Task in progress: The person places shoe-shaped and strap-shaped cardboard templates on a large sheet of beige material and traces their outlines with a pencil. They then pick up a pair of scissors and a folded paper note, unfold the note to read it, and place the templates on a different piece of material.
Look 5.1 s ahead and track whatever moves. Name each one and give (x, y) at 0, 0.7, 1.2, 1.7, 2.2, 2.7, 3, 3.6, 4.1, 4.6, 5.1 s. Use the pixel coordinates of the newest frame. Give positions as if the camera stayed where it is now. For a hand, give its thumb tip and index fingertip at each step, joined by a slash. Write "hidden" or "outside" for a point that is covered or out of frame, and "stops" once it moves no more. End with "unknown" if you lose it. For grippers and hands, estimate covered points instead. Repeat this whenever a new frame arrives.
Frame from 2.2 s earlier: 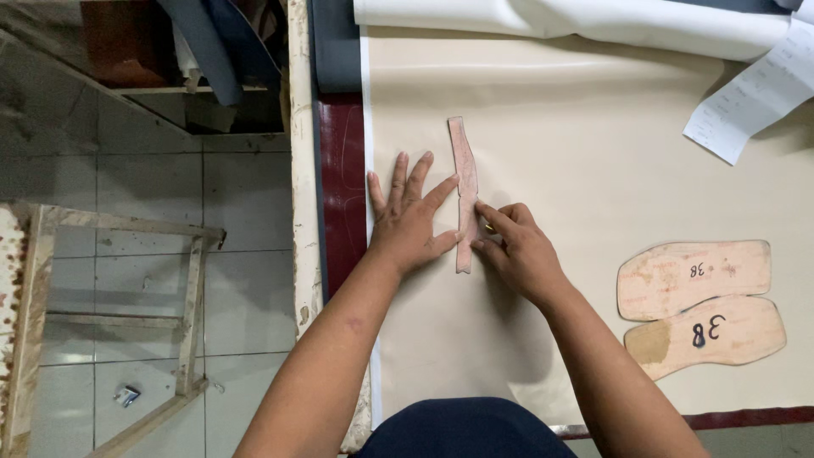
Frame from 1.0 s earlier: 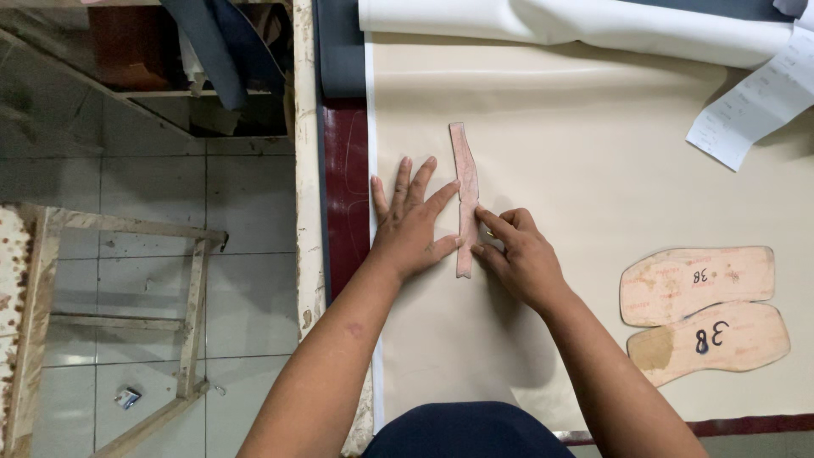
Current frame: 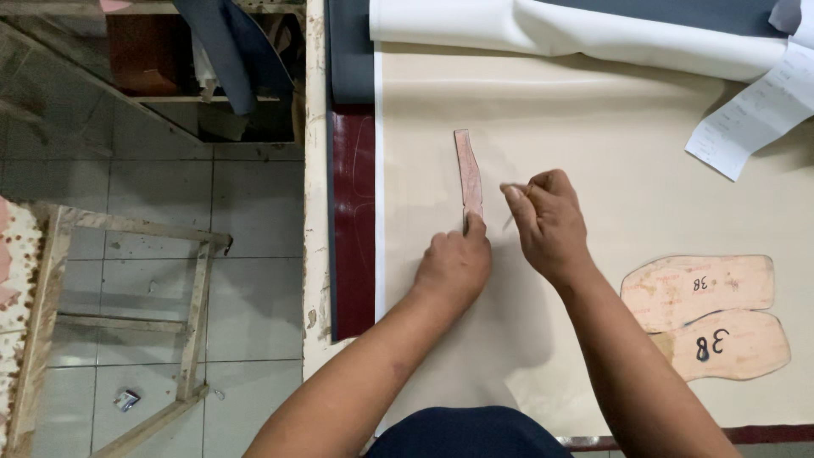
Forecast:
strap-shaped cardboard template: (472, 204) (474, 191) (474, 178) (479, 194) (477, 207) (476, 206) (474, 196) (504, 211) stops
thin pencil: (509, 221) (467, 167) (466, 125) (491, 210) (481, 286) (470, 267) (472, 210) (521, 246) hidden hidden hidden
left hand: (473, 253)/(472, 229) (484, 233)/(474, 198) (466, 240)/(470, 199) (465, 253)/(464, 210) (469, 261)/(466, 205) (466, 231)/(471, 209) (443, 216)/(470, 208) (490, 258)/(493, 204) stops
right hand: (513, 193)/(507, 186) (461, 152)/(465, 153) (464, 112)/(467, 111) (497, 211)/(499, 206) (491, 292)/(491, 285) (477, 276)/(476, 269) (481, 215)/(482, 209) (508, 263)/(516, 226) stops

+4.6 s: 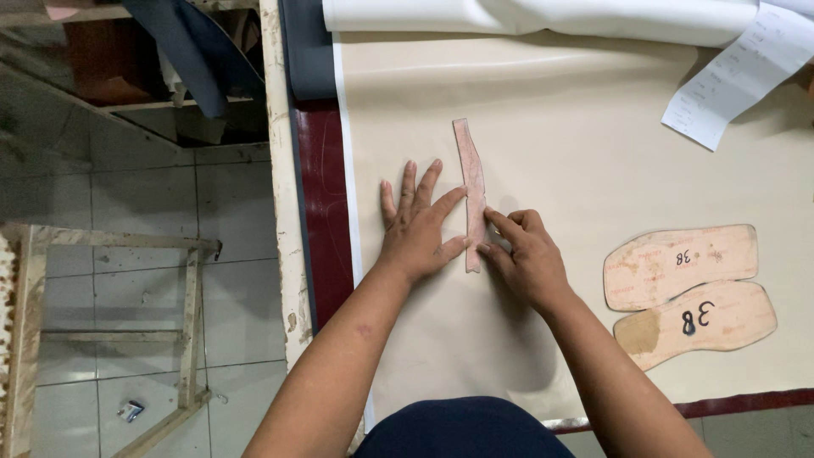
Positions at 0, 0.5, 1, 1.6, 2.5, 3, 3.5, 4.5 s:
strap-shaped cardboard template: (474, 196) (475, 194) (476, 194) (477, 186) (475, 175) (478, 192) (478, 199) (489, 196)
thin pencil: hidden hidden (508, 190) (470, 166) (472, 117) (490, 258) (482, 277) hidden
left hand: (466, 245)/(465, 192) (468, 245)/(464, 192) (480, 243)/(472, 211) (487, 230)/(467, 198) (470, 263)/(471, 197) (474, 248)/(466, 204) (469, 249)/(471, 196) (480, 249)/(478, 188)
right hand: (483, 246)/(488, 211) (483, 246)/(489, 210) (508, 194)/(504, 185) (469, 158)/(475, 158) (472, 105)/(478, 105) (497, 266)/(500, 260) (486, 284)/(490, 275) (516, 238)/(519, 208)

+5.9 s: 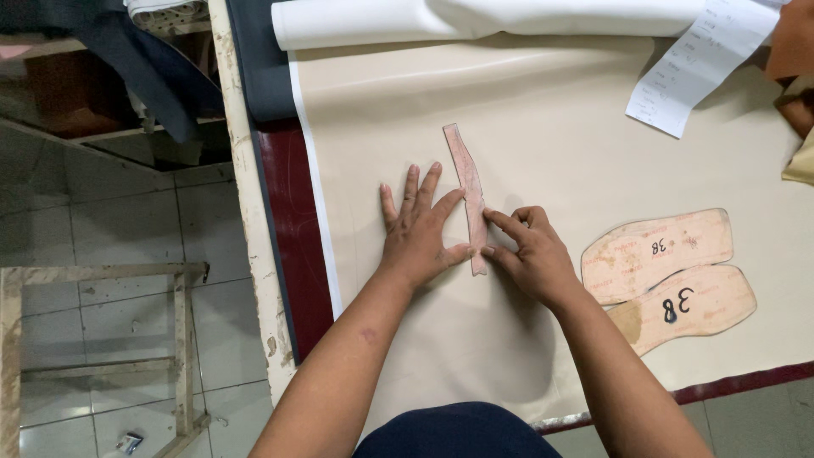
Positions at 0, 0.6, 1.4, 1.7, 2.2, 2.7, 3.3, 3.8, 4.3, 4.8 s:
strap-shaped cardboard template: (474, 198) (475, 199) (470, 179) (472, 181) (470, 173) (478, 191) (478, 202) (474, 191) (478, 200) (419, 299)
thin pencil: hidden hidden (471, 215) (458, 150) (460, 118) (494, 231) (484, 278) (474, 208) (481, 274) (488, 332)
left hand: (470, 255)/(461, 194) (471, 253)/(463, 194) (488, 250)/(475, 212) (490, 221)/(465, 188) (472, 259)/(468, 188) (471, 247)/(467, 198) (469, 248)/(469, 200) (447, 208)/(467, 199) (439, 277)/(441, 249) (379, 363)/(377, 340)
right hand: (489, 250)/(488, 211) (489, 253)/(489, 212) (471, 201)/(474, 202) (457, 137)/(460, 135) (457, 107)/(461, 104) (501, 238)/(501, 231) (492, 290)/(491, 282) (482, 215)/(484, 208) (471, 257)/(497, 221) (472, 341)/(480, 335)

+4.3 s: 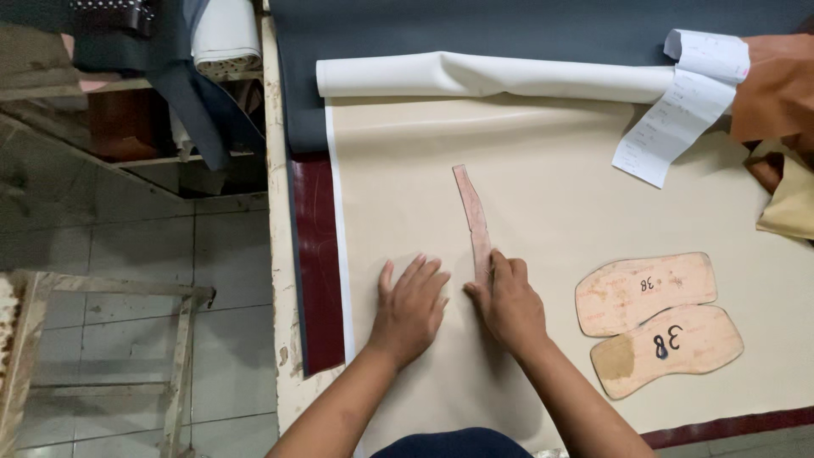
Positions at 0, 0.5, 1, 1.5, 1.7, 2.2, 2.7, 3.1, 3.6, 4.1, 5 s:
strap-shaped cardboard template: (480, 233) (422, 322) (455, 330) (488, 310) (493, 317) (479, 317) (522, 239) (519, 237) (514, 235) stops
thin pencil: (481, 299) (485, 358) hidden hidden hidden hidden hidden hidden hidden hidden hidden
large beige sheet: (537, 249) (537, 249) (547, 266) (559, 274) (560, 277) (566, 287) (569, 232) stops
left hand: (441, 301)/(444, 275) (380, 381)/(380, 358) (377, 375)/(352, 343) (381, 382)/(363, 357) (379, 380)/(361, 355) (379, 379)/(362, 356) (441, 322)/(434, 298) (507, 294)/(500, 230) stops
right hand: (472, 285)/(497, 253) (470, 365)/(478, 361) (471, 391)/(473, 386) (506, 377)/(502, 366) (512, 379)/(506, 362) (511, 376)/(502, 367) (540, 289)/(538, 282) (527, 277)/(532, 238) (528, 277)/(524, 235) stops

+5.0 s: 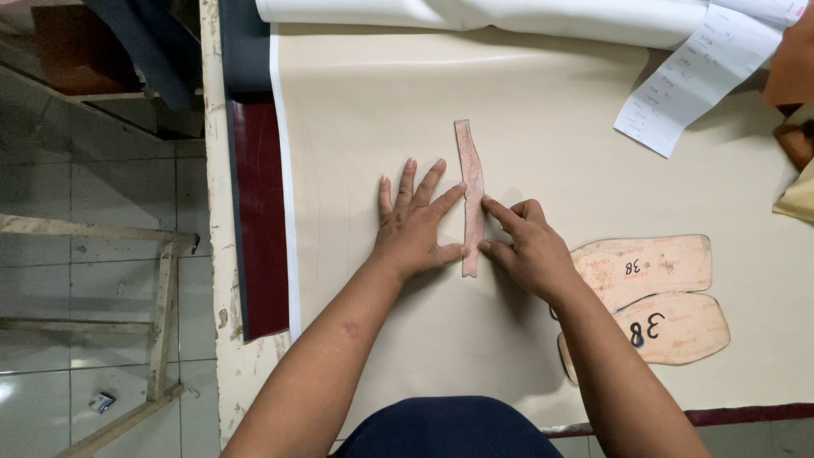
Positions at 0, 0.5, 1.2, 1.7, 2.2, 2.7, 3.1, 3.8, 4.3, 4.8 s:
strap-shaped cardboard template: (473, 197) (475, 197) (472, 174) (472, 176) (472, 172) (476, 183) (477, 195) (477, 202) (475, 199) (487, 183)
thin pencil: hidden hidden (468, 212) (458, 131) (462, 117) (473, 207) (482, 273) (469, 276) (485, 207) hidden
left hand: (463, 257)/(464, 189) (466, 251)/(476, 217) (482, 263)/(477, 213) (486, 222)/(465, 186) (458, 266)/(470, 190) (469, 228)/(465, 202) (462, 235)/(464, 199) (467, 247)/(470, 194) (447, 211)/(473, 186) outside
right hand: (484, 245)/(487, 198) (488, 235)/(488, 200) (466, 197)/(472, 200) (458, 126)/(460, 122) (468, 111)/(467, 109) (491, 171)/(497, 169) (491, 278)/(494, 273) (477, 285)/(478, 278) (486, 210)/(489, 206) (479, 249)/(504, 224)

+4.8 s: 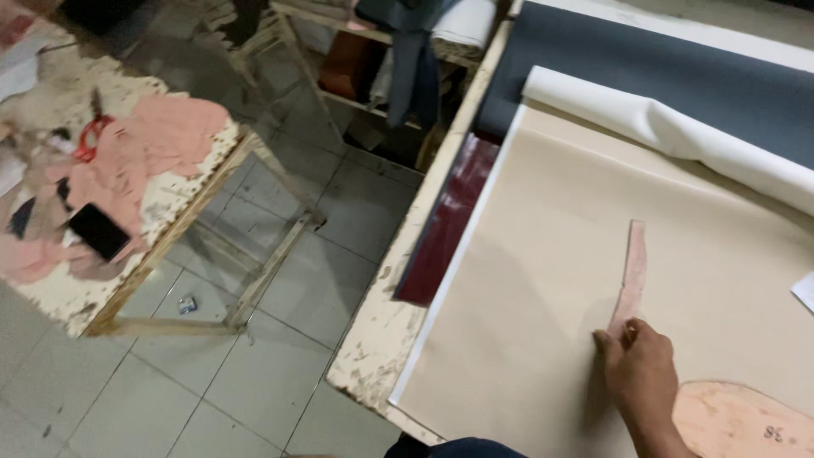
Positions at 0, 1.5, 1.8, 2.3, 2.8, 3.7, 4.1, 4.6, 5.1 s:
strap-shaped cardboard template: (632, 282) (156, 187) (122, 182) (125, 183) (125, 183) (125, 183) hidden hidden hidden
thin pencil: hidden (186, 194) (180, 176) (176, 182) (176, 174) (174, 193) hidden hidden hidden
red-handled scissors: (92, 130) (92, 130) (92, 130) (91, 108) (98, 114) (214, 265) (315, 386) outside (564, 410)
left hand: (551, 441)/(541, 416) (117, 199)/(116, 189) (124, 172)/(120, 165) (92, 104)/(87, 103) (89, 102)/(91, 103) (197, 253)/(211, 246) (279, 388)/(320, 378) outside (573, 410)/(578, 414)
right hand: (600, 336)/(632, 327) (178, 195)/(187, 189) (184, 181)/(185, 173) (177, 184)/(177, 181) (174, 182)/(173, 181) (236, 232)/(239, 232) (320, 443)/(331, 411) outside outside

